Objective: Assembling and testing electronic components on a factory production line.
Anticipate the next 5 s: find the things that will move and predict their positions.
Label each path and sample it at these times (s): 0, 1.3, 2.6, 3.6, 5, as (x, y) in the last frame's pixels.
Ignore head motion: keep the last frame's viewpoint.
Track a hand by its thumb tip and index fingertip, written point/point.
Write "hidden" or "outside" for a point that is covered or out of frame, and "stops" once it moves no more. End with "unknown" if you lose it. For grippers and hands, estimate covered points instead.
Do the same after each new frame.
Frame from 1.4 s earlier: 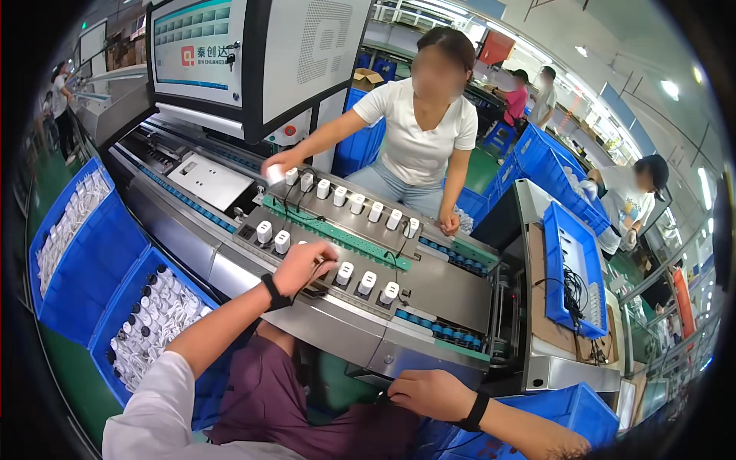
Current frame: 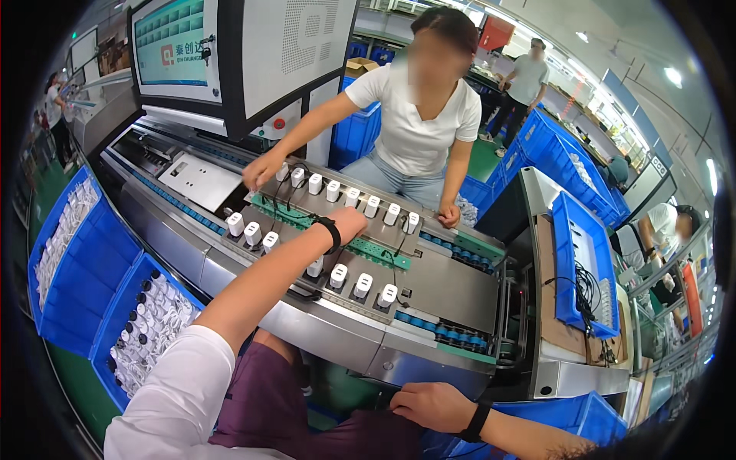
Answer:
short black USB cable: (348, 244) (339, 256) stops
short black USB cable: (385, 399) hidden (395, 415) (362, 254) (354, 254)
left hand: (354, 233)/(354, 235) (315, 316)/(316, 288) (327, 313)/(318, 290) stops
right hand: (397, 413)/(398, 407) (405, 404)/(407, 397) (425, 399)/(425, 396) (380, 244)/(379, 245) (361, 243)/(369, 241)

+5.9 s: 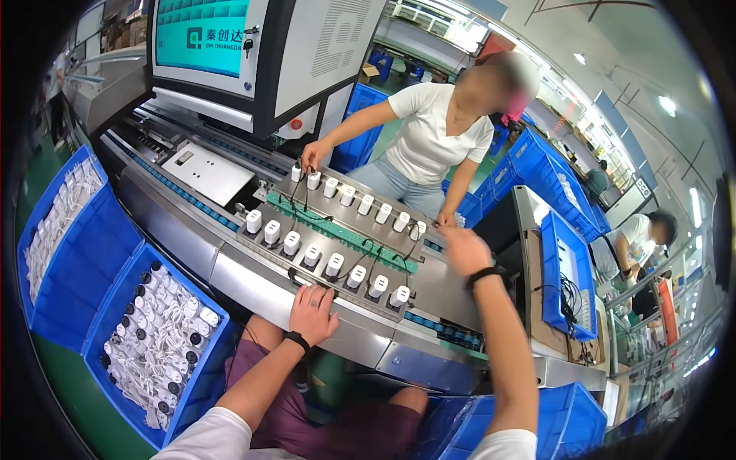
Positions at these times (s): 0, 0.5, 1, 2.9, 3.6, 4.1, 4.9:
short black USB cable: hidden hidden hidden (591, 285) (427, 350) (373, 366) (311, 318)
short black USB cable: hidden hidden hidden (591, 286) (431, 353) (375, 369) (307, 320)
short black USB cable: hidden hidden hidden (591, 286) (431, 353) (375, 369) (307, 320)
right hand: (451, 245)/(446, 236) (566, 305)/(570, 299) (597, 294)/(596, 294) (610, 297)/(613, 293) (453, 353)/(456, 346) (396, 383)/(393, 368) (310, 323)/(314, 317)

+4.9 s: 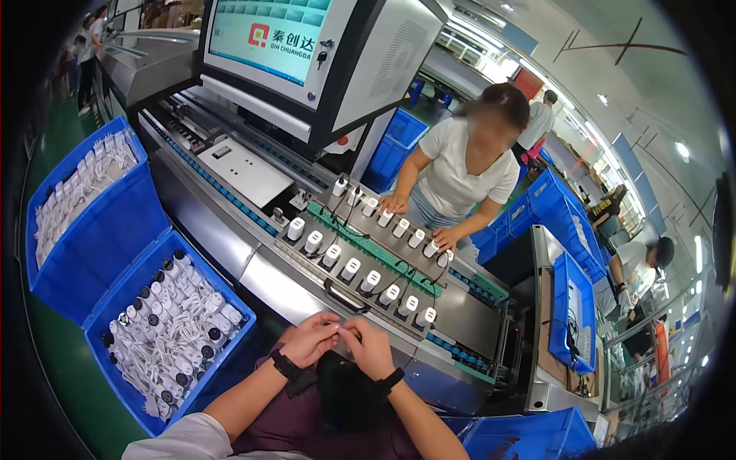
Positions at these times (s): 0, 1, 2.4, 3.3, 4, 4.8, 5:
short black USB cable: (340, 328) (382, 251) (400, 275) stops
short black USB cable: (338, 330) (335, 338) (320, 338) (367, 241) (364, 246) (364, 254) (364, 254)
short black USB cable: (338, 330) (334, 338) (317, 338) (323, 337) (320, 337) (312, 338) (313, 335)
left hand: (334, 327)/(337, 322) (325, 333)/(327, 328) (322, 327)/(328, 328) (324, 330)/(329, 333) (324, 331)/(328, 334) (317, 321)/(324, 328) (315, 316)/(325, 325)
right hand: (342, 333)/(345, 327) (389, 242)/(390, 243) (325, 333)/(330, 324) (370, 241)/(375, 240) (365, 236)/(369, 238) (374, 338)/(378, 317) (369, 338)/(377, 317)

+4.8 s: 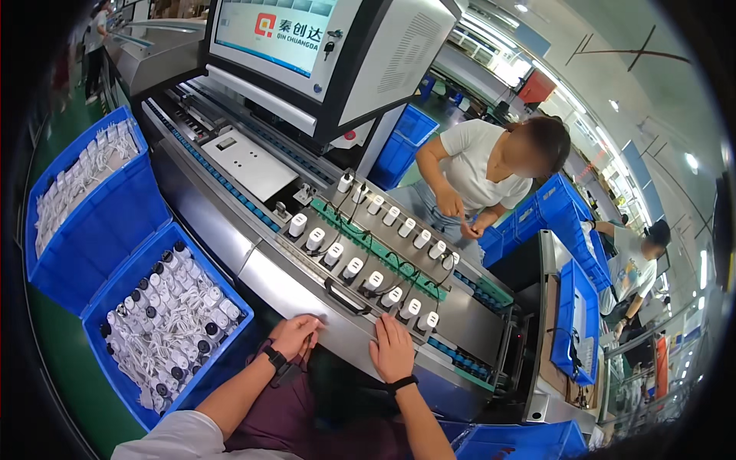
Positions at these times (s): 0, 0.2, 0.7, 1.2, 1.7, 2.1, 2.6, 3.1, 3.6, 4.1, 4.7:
short black USB cable: (311, 338) (312, 335) (353, 249) (352, 226) (347, 226) (358, 232) (341, 225) (322, 217) (303, 209) (303, 206) (302, 198)
left hand: (317, 321)/(323, 328) (315, 316)/(325, 326) (349, 248)/(358, 252) (355, 223)/(357, 223) (345, 222)/(344, 222) (354, 226)/(352, 227) (352, 224)/(347, 224) (349, 214)/(347, 214) (316, 203)/(314, 205) (304, 218)/(298, 222) (304, 211)/(298, 211)

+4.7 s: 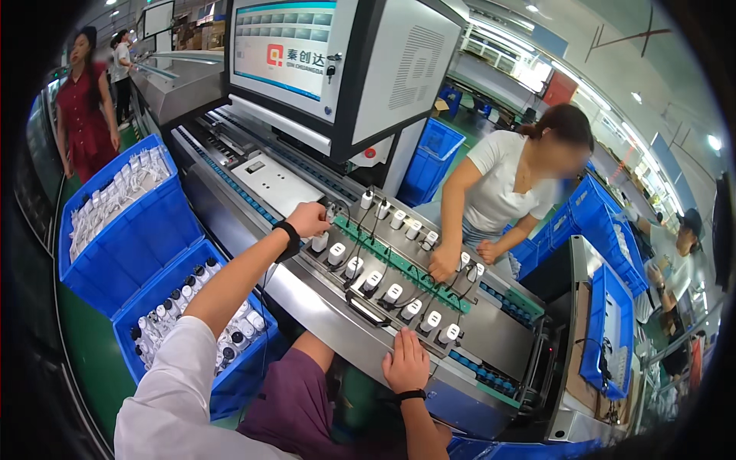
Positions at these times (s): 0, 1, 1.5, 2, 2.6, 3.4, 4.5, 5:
short black USB cable: (325, 214) (325, 223) (327, 215) (330, 219) (329, 231) (335, 237) (338, 232) (339, 231)
left hand: (327, 226)/(322, 226) (326, 226)/(321, 227) (321, 226)/(322, 223) (322, 226)/(329, 223) (328, 237)/(325, 239) (326, 247)/(320, 228) (324, 246)/(328, 226) (325, 254)/(326, 233)
right hand: (391, 355)/(400, 335) (390, 357)/(399, 337) (420, 352)/(429, 337) (419, 354)/(428, 337) (401, 324)/(405, 312) (331, 245)/(334, 241) (334, 243)/(337, 240) (336, 236)/(340, 234)

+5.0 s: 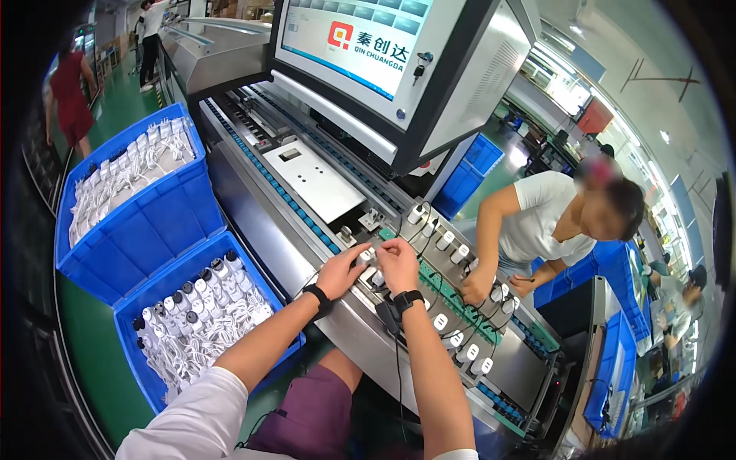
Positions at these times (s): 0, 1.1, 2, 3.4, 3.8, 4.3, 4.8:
short black USB cable: (381, 243) (376, 239) (379, 226) hidden hidden hidden hidden
left hand: (365, 267)/(369, 245) (368, 269)/(368, 247) (358, 261)/(359, 237) (386, 249)/(382, 247) (385, 259)/(381, 253) (384, 262)/(382, 256) (390, 288)/(384, 283)
right hand: (379, 249)/(383, 247) (370, 249)/(373, 245) (398, 365)/(406, 345) stops

